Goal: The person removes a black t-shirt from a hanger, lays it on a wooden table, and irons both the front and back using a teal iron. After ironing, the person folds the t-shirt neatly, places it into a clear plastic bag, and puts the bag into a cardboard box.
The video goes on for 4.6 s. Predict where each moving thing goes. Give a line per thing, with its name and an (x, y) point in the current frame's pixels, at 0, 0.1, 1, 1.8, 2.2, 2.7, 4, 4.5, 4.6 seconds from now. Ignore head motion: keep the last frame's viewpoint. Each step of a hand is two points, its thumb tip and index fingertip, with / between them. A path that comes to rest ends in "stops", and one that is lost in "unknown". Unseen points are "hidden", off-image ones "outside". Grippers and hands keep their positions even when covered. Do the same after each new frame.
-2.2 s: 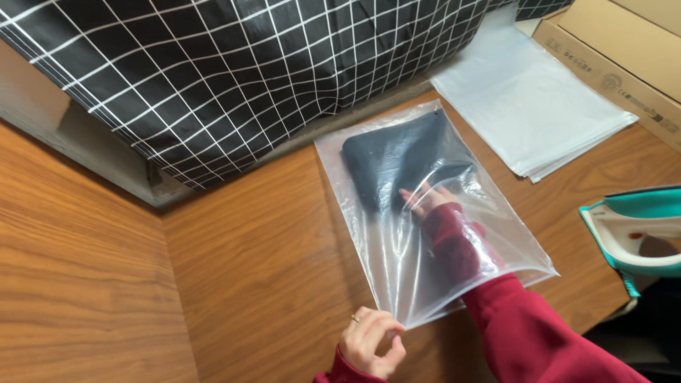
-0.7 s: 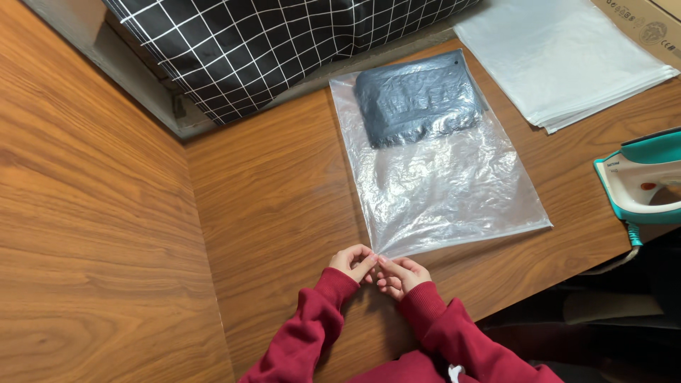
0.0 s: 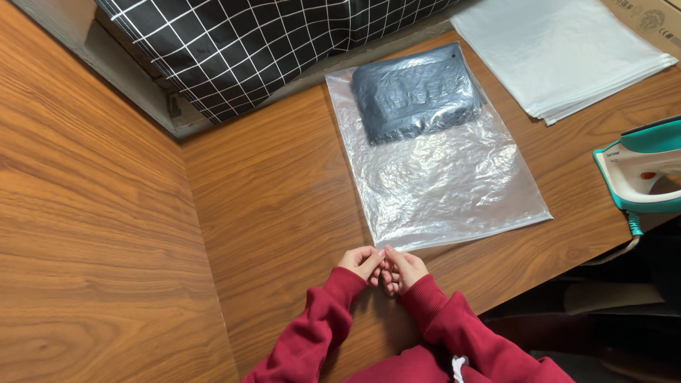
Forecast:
folded black t-shirt: (416, 95) (416, 95) (408, 113) (407, 119) (411, 123) (419, 205) (422, 229) stops
clear plastic zip bag: (429, 147) (429, 146) (411, 172) (409, 176) (410, 182) (418, 222) stops
left hand: (383, 252)/(385, 266) (383, 253)/(383, 267) (328, 265)/(324, 283) (329, 199)/(325, 163) (326, 204)/(350, 189) (352, 280)/(350, 280) (400, 226)/(392, 198) (400, 227)/(392, 198) unknown
right hand: (386, 245)/(385, 263) (385, 247)/(386, 265) (522, 255)/(525, 272) (494, 176)/(503, 143) (478, 193)/(459, 181) (503, 261)/(504, 244) (435, 203)/(434, 179) stops

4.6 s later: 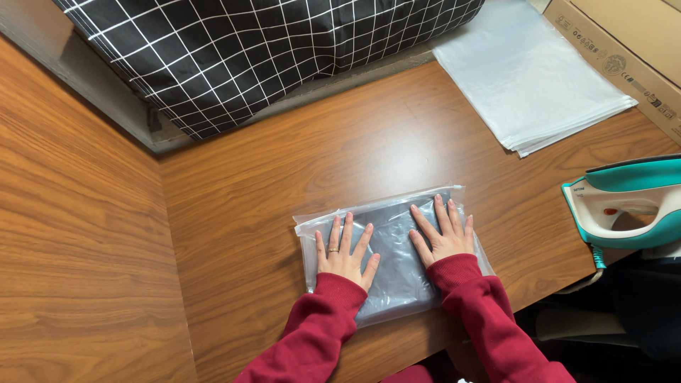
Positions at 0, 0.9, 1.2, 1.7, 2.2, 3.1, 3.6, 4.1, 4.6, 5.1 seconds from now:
folded black t-shirt: (399, 259) (404, 257) (394, 253) (284, 247) (284, 231) stops
clear plastic zip bag: (393, 256) (393, 259) (384, 256) (273, 249) (275, 237) stops
right hand: (412, 233)/(412, 209) (484, 244)/(480, 241) (468, 248)/(469, 247) (353, 232)/(357, 238) (389, 230)/(383, 231) (431, 331)/(420, 328) outside outside outside outside

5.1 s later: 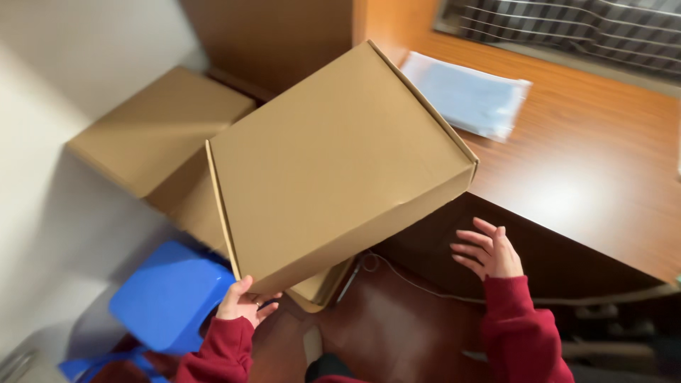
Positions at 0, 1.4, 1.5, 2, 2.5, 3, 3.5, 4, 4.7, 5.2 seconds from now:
folded black t-shirt: (468, 98) (468, 98) (468, 98) (468, 98) (468, 98) (468, 98) (468, 98) (468, 98) (451, 110) (450, 117)
clear plastic zip bag: (464, 96) (464, 96) (464, 96) (464, 96) (464, 96) (464, 96) (464, 96) (464, 96) (446, 108) (445, 113)
cardboard box with hinged lid: (338, 176) (641, 123) (633, 128) (618, 136) (616, 134) (634, 102) (627, 113) (621, 122) stops
left hand: (249, 279)/(259, 279) (530, 130)/(513, 137) (539, 129)/(506, 141) (546, 127)/(516, 144) (545, 110)/(522, 137) outside outside (478, 87)/(479, 87) (393, 106)/(387, 94) (393, 110)/(386, 99)
right hand: (501, 224)/(474, 222) outside outside outside outside outside outside (589, 229)/(586, 230) (491, 135)/(516, 133) (506, 119)/(506, 126)

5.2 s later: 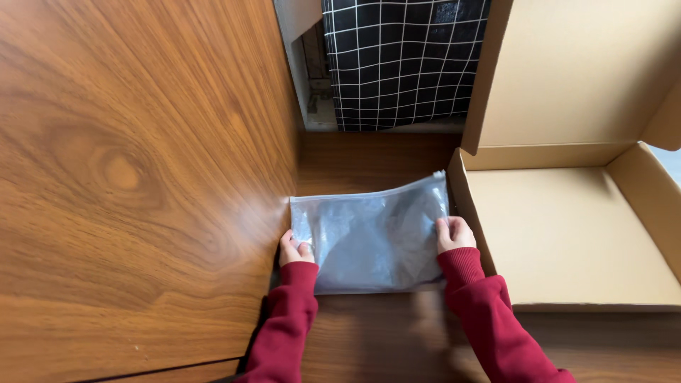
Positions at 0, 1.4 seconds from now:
folded black t-shirt: (378, 240) (556, 226)
clear plastic zip bag: (369, 238) (550, 228)
cardboard box with hinged lid: (569, 207) (545, 201)
left hand: (304, 242)/(290, 230) (449, 214)/(440, 203)
right hand: (440, 221)/(441, 224) (664, 232)/(668, 220)

